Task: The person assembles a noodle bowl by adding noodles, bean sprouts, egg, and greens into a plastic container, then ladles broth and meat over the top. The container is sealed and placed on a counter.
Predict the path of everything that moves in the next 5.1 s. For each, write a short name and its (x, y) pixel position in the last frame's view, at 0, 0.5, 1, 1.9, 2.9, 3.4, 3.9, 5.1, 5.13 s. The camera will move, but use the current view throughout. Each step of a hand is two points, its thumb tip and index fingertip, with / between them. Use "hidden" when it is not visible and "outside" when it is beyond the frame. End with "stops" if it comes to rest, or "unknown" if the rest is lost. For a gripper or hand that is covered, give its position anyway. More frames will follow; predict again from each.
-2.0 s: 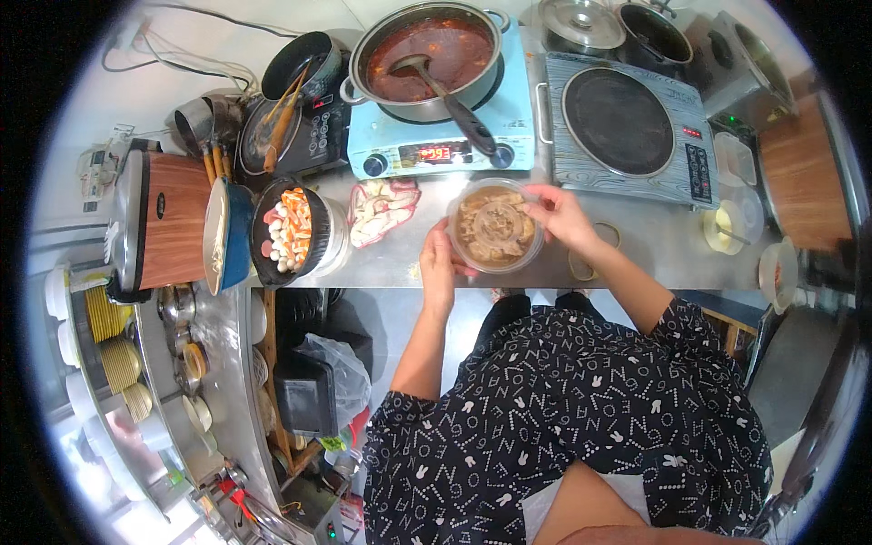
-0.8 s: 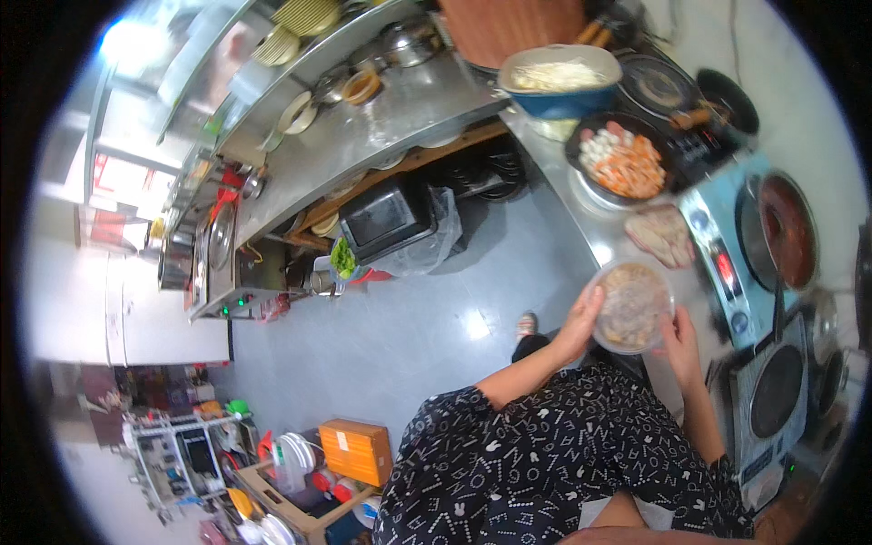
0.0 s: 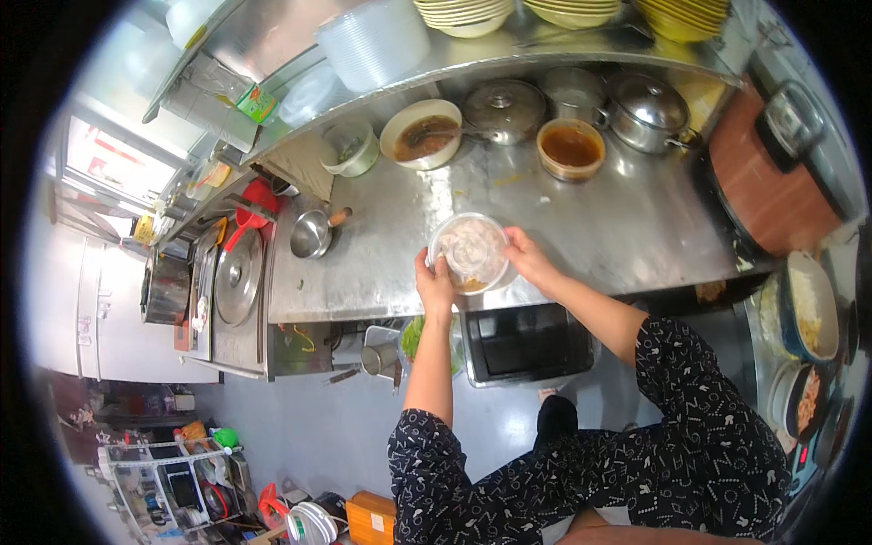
lidded plastic tub of meat: (471, 253) (450, 229) (432, 209) hidden hidden (512, 222) (512, 222) hidden hidden
steel pot of red broth: (829, 408) (829, 408) (829, 408) (826, 405) (805, 493) (794, 500) hidden hidden hidden
black-handled ladle: hidden hidden hidden hidden (782, 513) (766, 525) hidden hidden hidden
left hand: (441, 257)/(430, 251) (449, 234)/(423, 216) (417, 209)/(398, 191) (819, 390)/(816, 381) (803, 452)/(799, 451) (790, 483)/(787, 478) outside unknown
right hand: (499, 248)/(495, 237) (450, 227)/(444, 201) (540, 319)/(531, 307) (829, 434)/(823, 436) unknown

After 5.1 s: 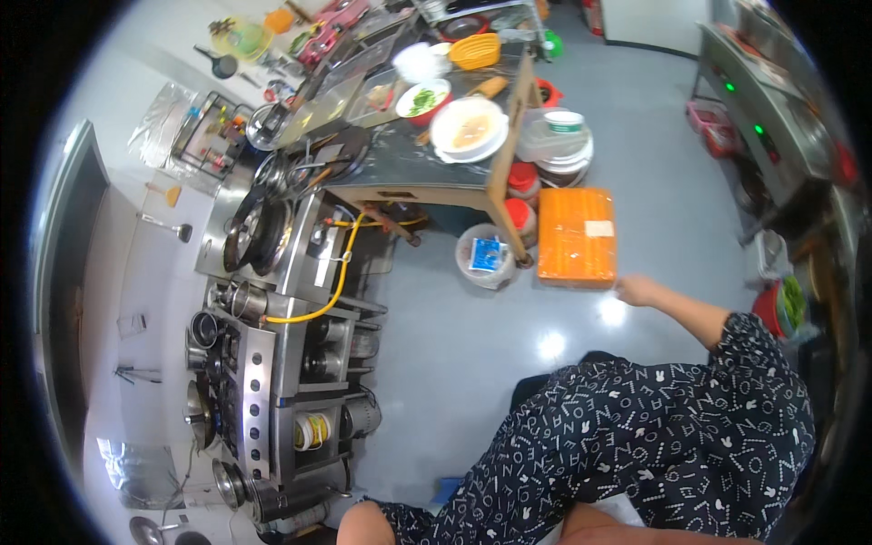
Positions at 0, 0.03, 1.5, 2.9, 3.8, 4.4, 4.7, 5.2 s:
large steel wok lid: (243, 228) (243, 228) (243, 228) (241, 188) (194, 212) (193, 218) (193, 216) (204, 200)
long-handled mesh strainer: hidden hidden (363, 171) (323, 133) (278, 204) (264, 191) (262, 194) (268, 185)
boiled noodles: hidden hidden hidden hidden (246, 207) (242, 198) (244, 203) (237, 182)
left hand: outside outside (345, 247)/(356, 245) (254, 211)/(253, 213) (196, 229)/(198, 230) (193, 230)/(195, 233) (192, 227)/(195, 230) (197, 213)/(199, 214)
right hand: (615, 296)/(617, 292) (589, 288)/(590, 282) (453, 31)/(450, 24) (312, 147)/(313, 136) (270, 178)/(271, 178) (272, 173)/(261, 172) (272, 174)/(260, 173) (286, 163)/(275, 161)

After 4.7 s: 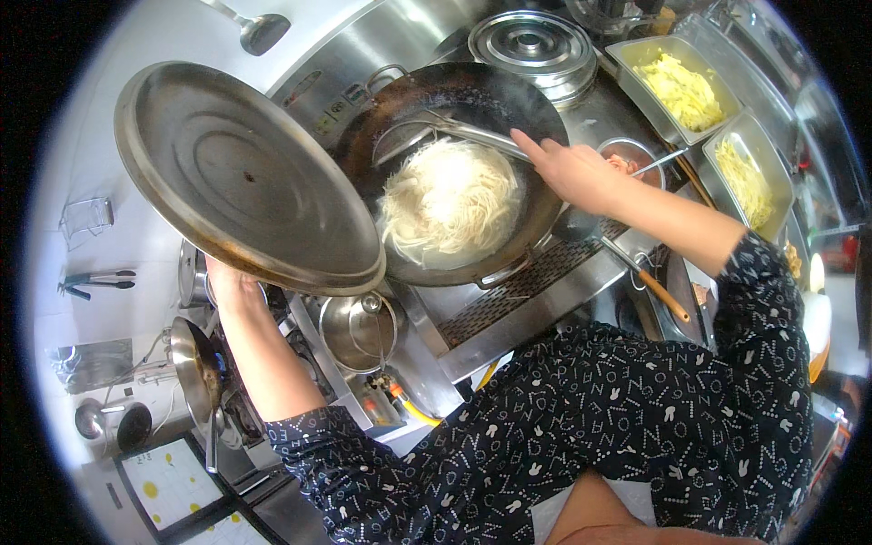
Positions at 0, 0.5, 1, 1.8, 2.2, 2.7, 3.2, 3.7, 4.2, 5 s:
large steel wok lid: (249, 177) (302, 130) (438, 174) (429, 182) stops
long-handled mesh strainer: (461, 132) (528, 191) (635, 167) (625, 203) stops
clear plastic container: (735, 282) (735, 282) (735, 282) (707, 276) (726, 203) (678, 97) (713, 107) (735, 133) (723, 126) (713, 121)
metal tongs: (769, 293) (769, 293) (769, 293) (755, 253) (805, 288) (757, 204) (819, 180) (779, 180) (811, 177) (797, 188)
boiled noodles: (450, 200) (486, 161) hidden hidden hidden hidden hidden hidden hidden hidden
bunch of bean sprouts: hidden hidden hidden hidden hidden (722, 166) (789, 114) (744, 140) (703, 130) (697, 129)
left hand: (236, 186)/(238, 175) (261, 134)/(265, 126) (418, 150)/(411, 137) (686, 248)/(683, 232) (677, 211)/(669, 169) (626, 120)/(587, 84) (691, 121)/(662, 89) (717, 148)/(703, 121) (694, 127)/(682, 106) (677, 105)/(675, 105)
right hand: (551, 170)/(518, 127) (638, 278)/(620, 224) (651, 233)/(660, 199) (741, 275)/(780, 269) (798, 321)/(815, 294) (762, 228)/(766, 209) (825, 224)/(831, 207) (781, 216)/(785, 206) (812, 223)/(809, 209) (804, 220)/(813, 206)

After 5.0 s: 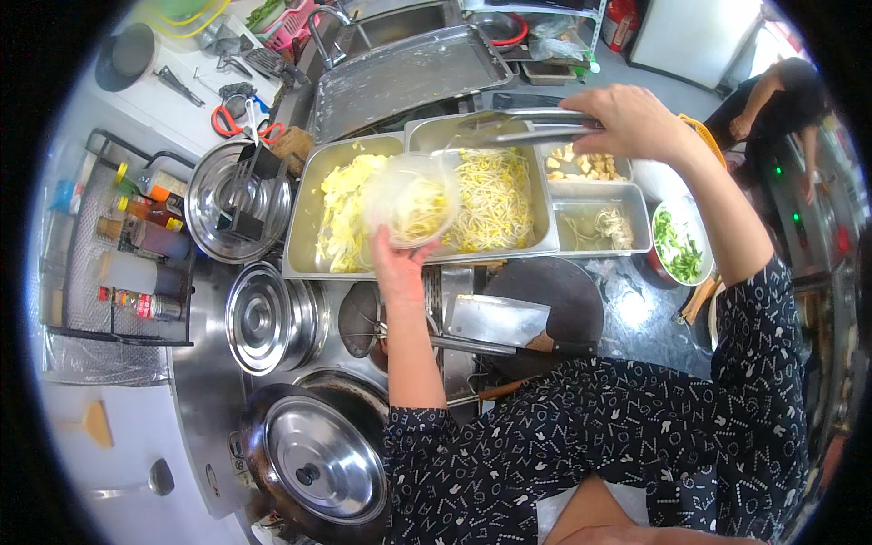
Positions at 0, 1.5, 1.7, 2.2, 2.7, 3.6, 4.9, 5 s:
clear plastic container: (411, 200) (502, 199) (533, 206) (610, 242) (647, 250) (545, 293) (232, 318) (234, 304)
metal tongs: (538, 128) (567, 187) (672, 198) (691, 248) (719, 250) (601, 246) (346, 183) (341, 168)
bunch of bean sprouts: (420, 208) (499, 210) (515, 212) (569, 245) (615, 252) hidden hidden hidden
bunch of sliced greens: hidden hidden hidden (664, 236) (687, 235) (543, 282) (264, 310) (265, 295)
bunch of yellow cabbage strips: hidden hidden hidden hidden hidden hidden (307, 203) (288, 199)
left hand: (381, 226)/(387, 212) (453, 199)/(460, 185) (467, 206)/(478, 191) (534, 240)/(538, 220) (598, 249)/(586, 230) (489, 289)/(492, 255) (249, 344)/(245, 331) (252, 327)/(248, 316)
right hand: (577, 144)/(572, 110) (618, 189)/(617, 170) (726, 219)/(723, 186) (712, 266)/(714, 253) (740, 268)/(739, 254) (673, 262)/(664, 204) (379, 182)/(367, 161) (376, 166)/(367, 138)

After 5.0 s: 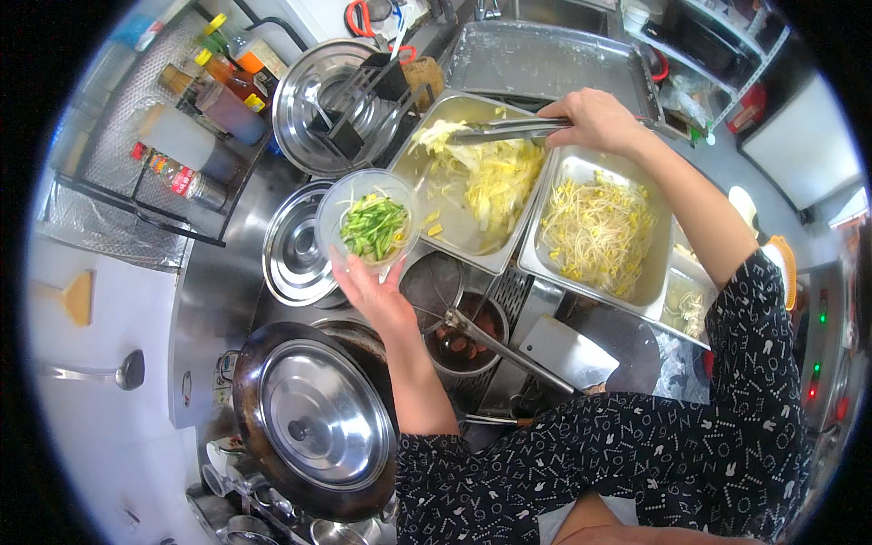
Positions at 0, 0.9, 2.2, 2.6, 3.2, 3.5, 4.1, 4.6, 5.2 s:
clear plastic container: (368, 221) (447, 177) (424, 186) (409, 198) (573, 208) (632, 232) (666, 228) (624, 234) (529, 201)
metal tongs: (511, 131) (508, 130) (516, 153) (521, 108) (746, 207) (712, 224) (739, 232) (731, 246) (679, 231)
bunch of yellow cabbage strips: (439, 136) (447, 183) (424, 194) (410, 204) (572, 213) (632, 241) (658, 243) (616, 248) (522, 219)
portion of fried tofu cubes: hidden hidden hidden hidden hidden (695, 228) (696, 242) (626, 239) (536, 204)
left hand: (351, 257)/(334, 245) (402, 195)/(410, 181) (386, 211)/(380, 194) (365, 217)/(382, 200) (532, 199)/(546, 187) (604, 229)/(609, 211) (646, 219)/(633, 201) (596, 229)/(589, 205) (495, 206)/(500, 187)
right hand: (553, 144)/(544, 117) (544, 148)/(539, 114) (566, 180)/(564, 143) (563, 140)/(570, 106) (766, 238)/(771, 211) (725, 228)/(727, 217) (762, 255)/(763, 228) (750, 270)/(752, 242) (695, 259)/(703, 221)

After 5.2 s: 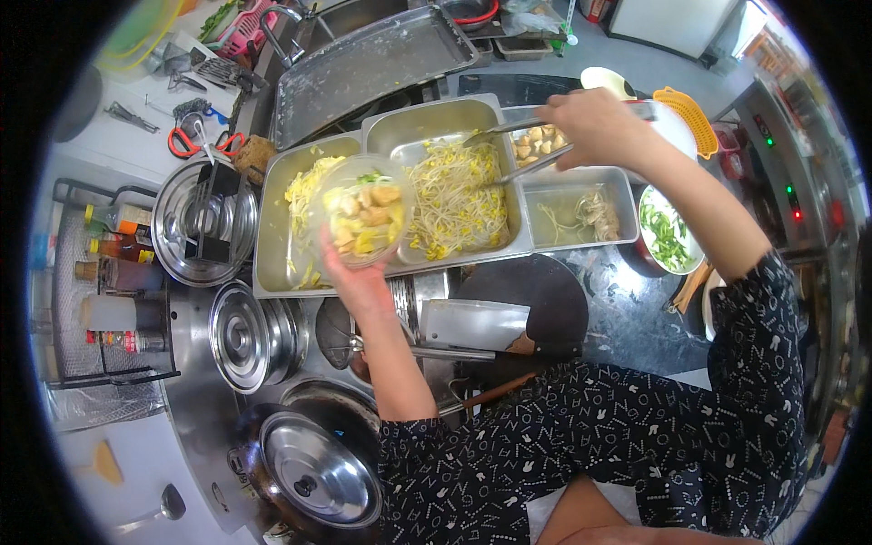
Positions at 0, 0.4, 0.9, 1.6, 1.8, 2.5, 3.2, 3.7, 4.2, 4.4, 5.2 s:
clear plastic container: (361, 211) (320, 265) (410, 278) (560, 290) (561, 278) (549, 286) (545, 285) (528, 299) (542, 290) (556, 290) (527, 298)
metal tongs: (529, 147) (608, 183) (608, 197) (651, 186) (660, 239) (640, 223) (643, 231) (611, 207) (637, 254) (625, 258) (634, 208)
bunch of yellow cabbage strips: (362, 229) (319, 279) (410, 289) (559, 303) (563, 294) hidden hidden hidden hidden hidden hidden
portion of fried tofu cubes: (368, 210) (328, 259) (422, 273) (564, 287) hidden hidden hidden hidden hidden hidden hidden
bunch of pale mushrooms: (597, 214) (597, 214) (562, 210) (575, 180) (542, 261) (543, 284) (541, 287) (524, 303) (538, 294) (550, 288) (512, 292)
left hand: (325, 237)/(337, 213) (291, 288)/(304, 264) (371, 298)/(378, 266) (535, 315)/(521, 288) (536, 305)/(523, 278) (525, 308)/(510, 286) (518, 307)/(503, 284) (500, 323)/(488, 296) (512, 313)/(499, 287) (522, 313)/(511, 283) (500, 323)/(488, 295)
right hand: (562, 164)/(552, 120) (659, 209)/(652, 165) (633, 206)/(626, 174) (685, 202)/(674, 173) (697, 248)/(688, 198) (679, 245)/(670, 209) (675, 242)/(667, 210) (635, 214)/(636, 200) (681, 263)/(670, 228) (663, 271)/(655, 236) (667, 217)/(663, 194)

